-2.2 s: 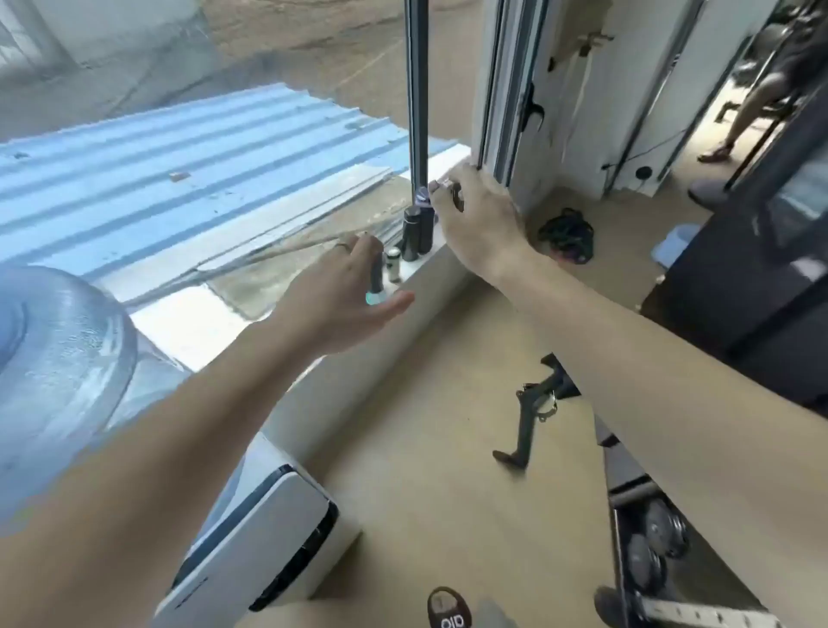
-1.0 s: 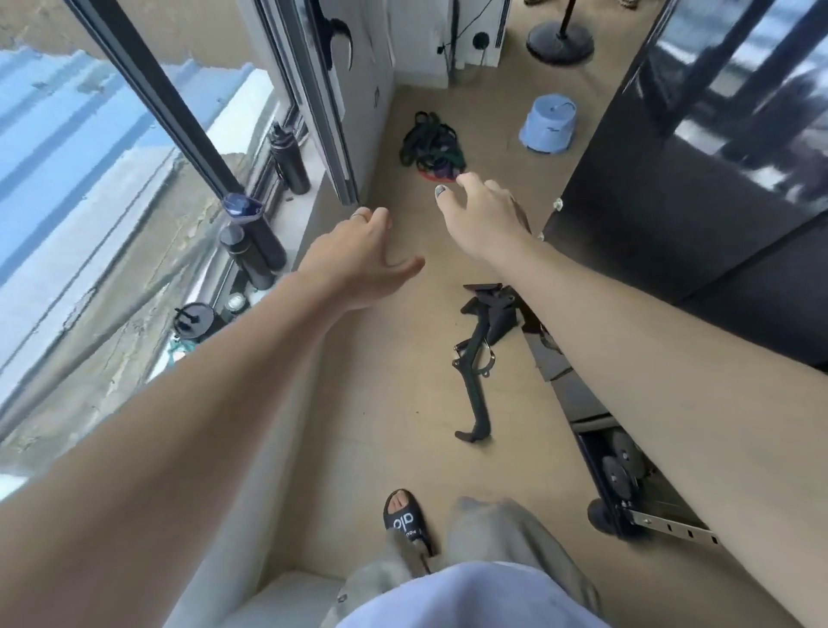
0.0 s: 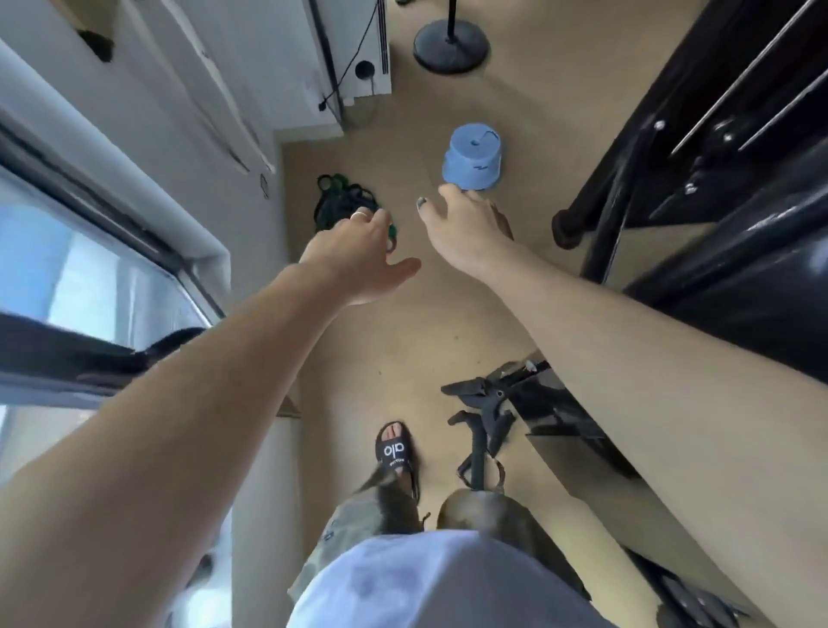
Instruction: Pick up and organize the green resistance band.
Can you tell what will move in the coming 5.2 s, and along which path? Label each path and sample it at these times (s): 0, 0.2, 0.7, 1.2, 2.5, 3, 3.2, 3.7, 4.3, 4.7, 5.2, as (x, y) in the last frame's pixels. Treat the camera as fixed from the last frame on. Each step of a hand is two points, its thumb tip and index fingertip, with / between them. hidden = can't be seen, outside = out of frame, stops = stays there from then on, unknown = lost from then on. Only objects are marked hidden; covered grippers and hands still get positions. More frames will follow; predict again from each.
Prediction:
green resistance band: (342, 198) (342, 198) (342, 198) (342, 198) (342, 198) (342, 198) (342, 198) (356, 181) (346, 146) (342, 143) (337, 150)
left hand: (419, 259)/(385, 235) (409, 184)/(376, 167) (389, 54)/(362, 51) outside (342, 133)/(333, 147) (373, 195)/(369, 204) (374, 191)/(368, 201) (376, 171)/(361, 180) (359, 120)/(349, 127) (357, 128)/(350, 131) (355, 134)/(349, 135)
right hand: (424, 198)/(441, 192) (411, 128)/(427, 130) (391, 23)/(402, 40) outside (334, 137)/(329, 142) (372, 199)/(364, 206) (371, 199)/(362, 204) (363, 173)/(364, 165) (351, 128)/(353, 120) (344, 120)/(344, 113) (332, 120)/(326, 115)

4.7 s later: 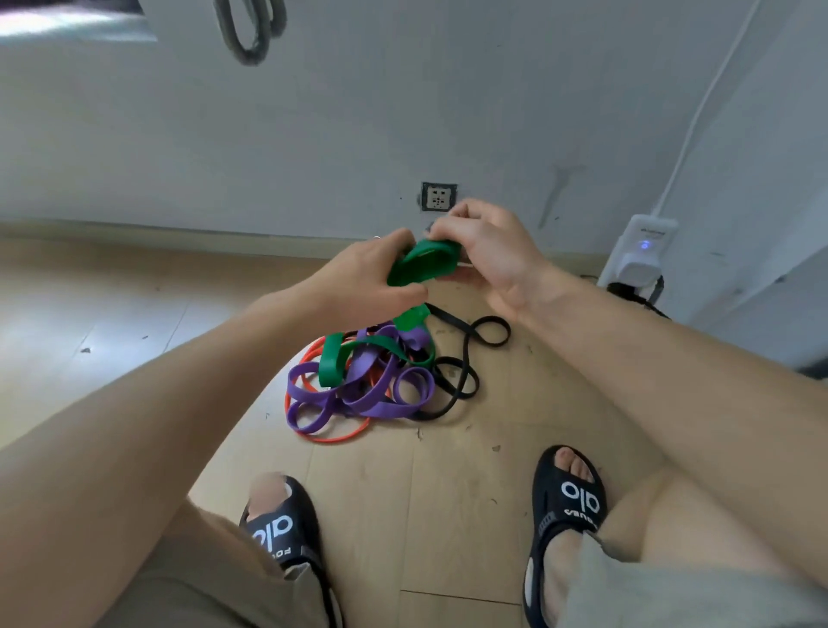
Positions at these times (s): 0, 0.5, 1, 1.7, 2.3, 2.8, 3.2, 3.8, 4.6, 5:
green resistance band: (417, 268) (402, 271) (398, 273) (384, 240) (393, 247) (398, 253) (363, 318) (402, 273) (403, 231) (397, 253)
left hand: (421, 289)/(415, 270) (421, 292)/(414, 273) (430, 279)/(408, 267) (441, 269)/(414, 261) (425, 269)/(418, 259) (413, 243)/(397, 269) (425, 252)/(426, 271) (437, 294)/(437, 252) (437, 242)/(410, 246) (440, 281)/(424, 257)
right hand: (425, 234)/(441, 231) (440, 211)/(450, 189) (428, 211)/(415, 200) (452, 135)/(468, 158) (471, 208)/(478, 235) (463, 209)/(465, 220) (420, 218)/(398, 225) (411, 197)/(421, 204) (458, 172)/(468, 163) (462, 170)/(473, 169)

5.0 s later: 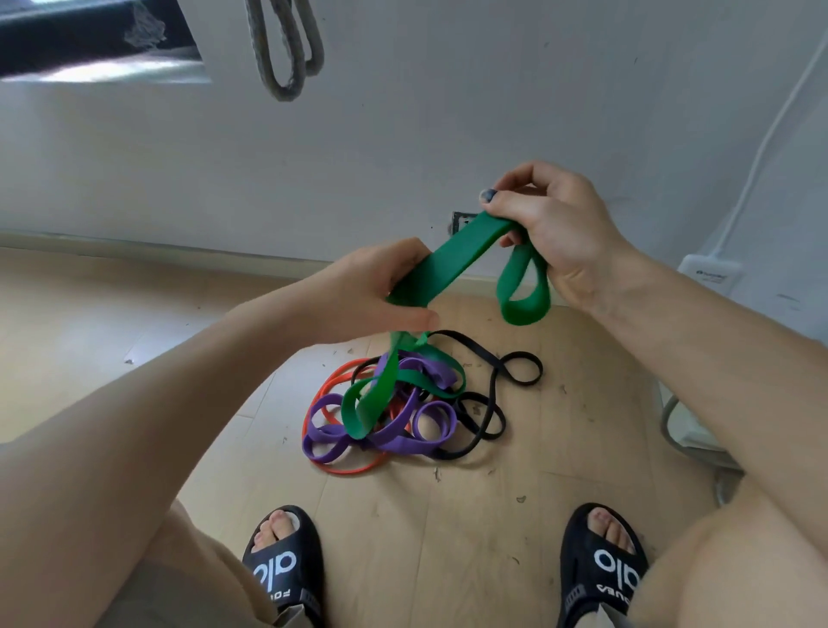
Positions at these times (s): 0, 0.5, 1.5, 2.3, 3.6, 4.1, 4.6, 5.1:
green resistance band: (424, 281) (429, 282) (427, 251) (428, 336) (450, 277) (445, 280) (461, 279) (455, 250)
left hand: (449, 316)/(435, 289) (434, 303)/(450, 270) (445, 272)/(422, 273) (465, 287)/(451, 288) (467, 298)/(462, 283) (443, 335)/(420, 306) (479, 304)/(461, 289) (441, 303)/(406, 296)
right hand: (480, 200)/(491, 198) (433, 228)/(428, 244) (495, 165)/(496, 186) (425, 226)/(444, 270) (447, 210)/(440, 259) (469, 222)/(490, 228) (457, 224)/(458, 284) (498, 202)/(521, 248)

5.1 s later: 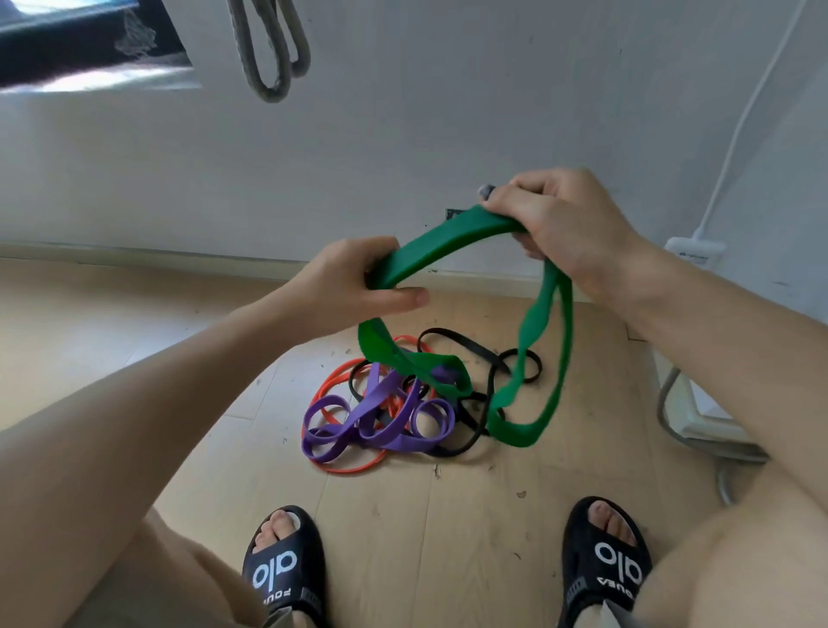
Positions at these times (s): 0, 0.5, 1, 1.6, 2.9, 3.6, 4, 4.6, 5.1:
green resistance band: (440, 242) (422, 267) (439, 231) (419, 269) (436, 262) (439, 272) (458, 297) (504, 376) (491, 414)
left hand: (429, 297)/(393, 290) (445, 293)/(418, 276) (426, 288)/(394, 281) (412, 328)/(394, 302) (412, 317)/(375, 311) (410, 343)/(387, 325) (425, 323)/(382, 324) (417, 328)/(402, 331) (415, 370)/(401, 335)
right hand: (481, 193)/(505, 238) (420, 242)/(455, 271) (477, 196)/(506, 252) (419, 217)/(463, 260) (452, 219)/(495, 262) (426, 235)/(471, 267) (444, 252)/(443, 293) (428, 277)/(451, 294) (412, 314)/(436, 336)

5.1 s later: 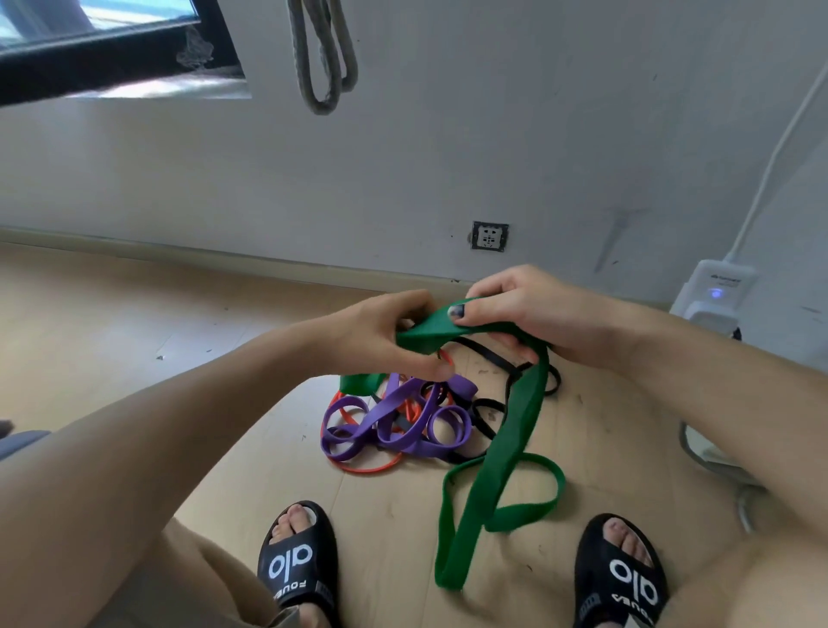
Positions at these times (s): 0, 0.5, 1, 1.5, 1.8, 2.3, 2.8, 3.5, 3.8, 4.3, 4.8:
green resistance band: (520, 414) (554, 387) (544, 408) (525, 407) (513, 385) (486, 390) (485, 314) (486, 408) (466, 310) (476, 288) (465, 283)
left hand: (449, 369)/(434, 336) (389, 328)/(394, 309) (396, 364)/(410, 316) (448, 326)/(445, 311) (408, 324)/(408, 309) (443, 324)/(429, 312) (394, 284)/(379, 282) (446, 343)/(434, 328) (427, 322)/(423, 314) (425, 380)/(396, 368) (448, 350)/(457, 307)
right hand: (450, 315)/(472, 337) (502, 267)/(521, 291) (490, 287)/(518, 302) (481, 364)/(474, 324) (492, 330)/(471, 298) (470, 337)/(454, 296) (480, 345)/(475, 311) (463, 331)/(445, 291) (486, 355)/(469, 308) (475, 313)/(469, 271) (461, 307)/(450, 263)

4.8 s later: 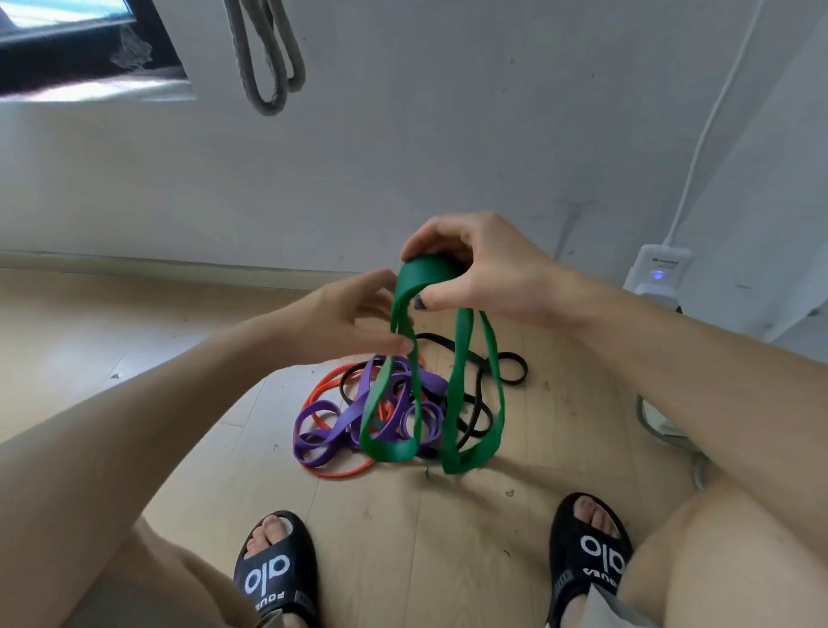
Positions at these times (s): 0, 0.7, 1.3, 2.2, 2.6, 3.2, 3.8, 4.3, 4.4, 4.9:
green resistance band: (420, 278) (413, 287) (411, 265) (430, 343) (430, 342) (424, 344) (431, 355) (441, 348) (438, 349) (421, 316)
left hand: (409, 345)/(416, 302) (402, 313)/(382, 303) (407, 339)/(397, 325) (450, 320)/(450, 293) (438, 315)/(450, 285) (427, 322)/(445, 289) (472, 333)/(464, 291) (480, 325)/(456, 307) (478, 329)/(454, 301) (444, 336)/(430, 313)
right hand: (417, 303)/(403, 259) (461, 314)/(417, 288) (412, 291)/(402, 226) (413, 253)/(395, 190) (421, 247)/(400, 187) (433, 255)/(405, 198) (422, 268)/(392, 211) (421, 254)/(403, 201) (420, 236)/(420, 196) (484, 185)/(507, 165)

